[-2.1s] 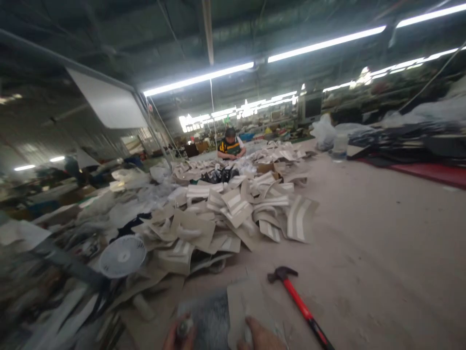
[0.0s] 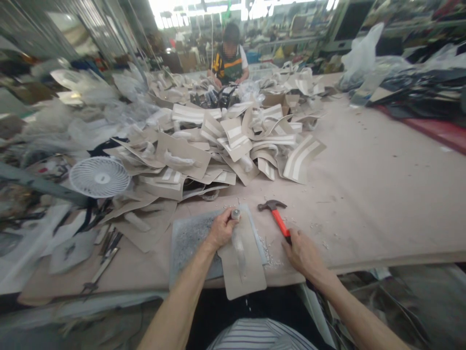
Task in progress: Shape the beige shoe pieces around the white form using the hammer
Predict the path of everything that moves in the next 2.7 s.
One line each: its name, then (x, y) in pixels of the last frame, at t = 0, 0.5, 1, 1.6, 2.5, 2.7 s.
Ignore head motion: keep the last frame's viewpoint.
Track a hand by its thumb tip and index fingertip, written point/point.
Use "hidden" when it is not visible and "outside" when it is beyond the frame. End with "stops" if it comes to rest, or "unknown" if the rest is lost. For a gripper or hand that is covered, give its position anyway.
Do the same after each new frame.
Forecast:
red and black claw hammer: (287, 235) (276, 211) (263, 229) (292, 244) stops
metal punch with white wrap: (235, 216) (233, 215) (233, 217) (232, 218) (198, 225) (202, 225)
left hand: (237, 220)/(239, 217) (235, 220)/(238, 218) (235, 221)/(239, 218) (237, 222)/(237, 217) (206, 225)/(203, 221) (209, 227)/(205, 221)
right hand: (287, 240)/(288, 236) (272, 222)/(279, 231) (273, 234)/(275, 239) (255, 244)/(236, 232) (248, 248)/(247, 233) (244, 254)/(243, 232)

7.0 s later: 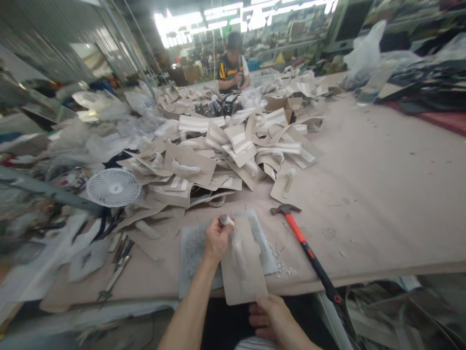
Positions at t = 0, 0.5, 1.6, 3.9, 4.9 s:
red and black claw hammer: (303, 242) (303, 242) (303, 245) (321, 247) (305, 237)
metal punch with white wrap: (226, 221) (224, 223) (232, 224) (213, 219) (230, 221)
left hand: (232, 223)/(230, 218) (230, 222)/(228, 219) (235, 227)/(237, 222) (221, 222)/(217, 216) (236, 224)/(235, 220)
right hand: (254, 289)/(250, 298) (238, 259)/(231, 240) (300, 246)/(299, 250) (240, 245)/(244, 241) (295, 242)/(300, 237)

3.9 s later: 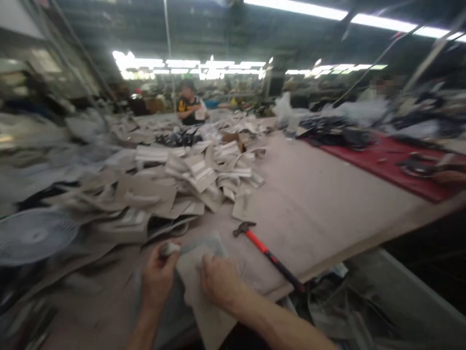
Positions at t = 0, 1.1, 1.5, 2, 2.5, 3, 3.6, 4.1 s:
red and black claw hammer: (268, 254) (257, 249) (256, 258) (230, 245) (234, 243) (248, 243) (269, 250) (269, 250)
metal punch with white wrap: (170, 250) (191, 250) (195, 250) (198, 255) (197, 252) (197, 253) (163, 251) (166, 267)
beige panel with white strap: (205, 295) (212, 293) (213, 294) (215, 299) (213, 296) (212, 299) (210, 283) hidden
left hand: (178, 251)/(174, 246) (196, 251)/(196, 247) (199, 254)/(199, 248) (201, 255)/(203, 251) (201, 255)/(203, 250) (201, 256)/(203, 250) (171, 253)/(165, 249) (172, 265)/(170, 262)
right hand: (201, 272)/(205, 268) (251, 256)/(255, 251) (250, 258)/(252, 259) (231, 246)/(235, 252) (235, 251)/(239, 256) (248, 247)/(251, 252) (218, 263)/(214, 252) (183, 251)/(184, 242)

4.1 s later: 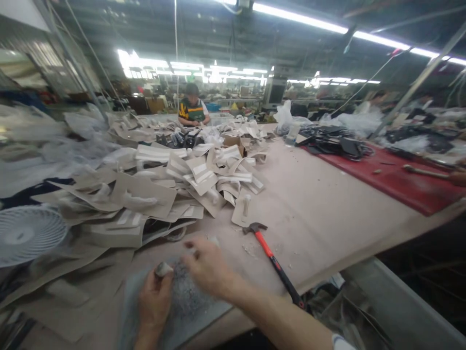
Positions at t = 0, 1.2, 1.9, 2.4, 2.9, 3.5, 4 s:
red and black claw hammer: (272, 259) (272, 259) (272, 259) (272, 259) (272, 259) (264, 253) (226, 238)
metal punch with white wrap: (164, 269) (159, 268) (190, 248) (190, 247) (192, 248) (196, 249) (197, 253)
beige panel with white strap: (244, 208) (204, 289) (209, 294) (208, 294) (208, 294) (207, 296) (208, 300)
left hand: (170, 268)/(167, 264) (166, 265)/(164, 263) (194, 249)/(194, 246) (196, 249)/(196, 245) (197, 252)/(197, 248) (198, 255)/(201, 250) (199, 255)/(201, 254)
right hand: (184, 254)/(184, 245) (196, 288)/(194, 269) (193, 289)/(197, 285) (195, 288)/(195, 281) (202, 287)/(199, 269) (261, 259)/(261, 257) (227, 240)/(235, 247)

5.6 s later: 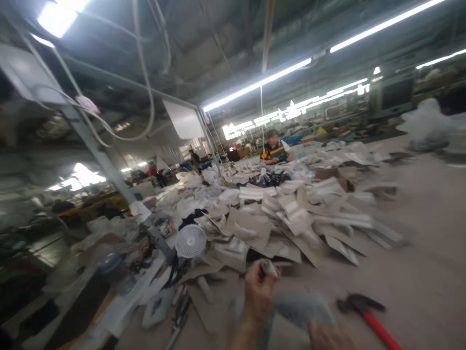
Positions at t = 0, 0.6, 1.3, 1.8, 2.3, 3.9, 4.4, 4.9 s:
red and black claw hammer: (379, 330) (379, 330) (379, 330) outside (341, 329) outside stops
metal punch with white wrap: (269, 268) (283, 300) (290, 306) (294, 310) (296, 318) hidden hidden hidden
beige panel with white strap: (206, 295) (206, 295) (206, 295) (206, 295) (206, 295) (206, 295) (206, 295) (237, 272)
bunch of beige strapped panels: hidden hidden (201, 269) (201, 269) (201, 269) (201, 269) (201, 269) (226, 243)
left hand: (275, 269)/(274, 270) (292, 307)/(288, 300) (298, 312)/(296, 307) (299, 319)/(300, 311) (300, 323)/(303, 320) unknown

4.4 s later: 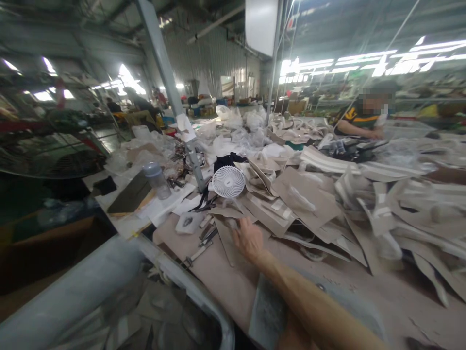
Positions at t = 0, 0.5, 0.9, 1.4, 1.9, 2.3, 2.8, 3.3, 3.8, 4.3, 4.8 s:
metal punch with white wrap: hidden hidden (312, 294) (309, 295) (312, 294) (309, 292) (344, 300) (341, 300) (344, 305) (348, 309) (349, 314)
beige panel with white strap: (234, 241) (283, 244) (347, 249) outside outside outside outside outside outside outside outside
bunch of beige strapped panels: (229, 213) (273, 207) (339, 197) outside outside stops

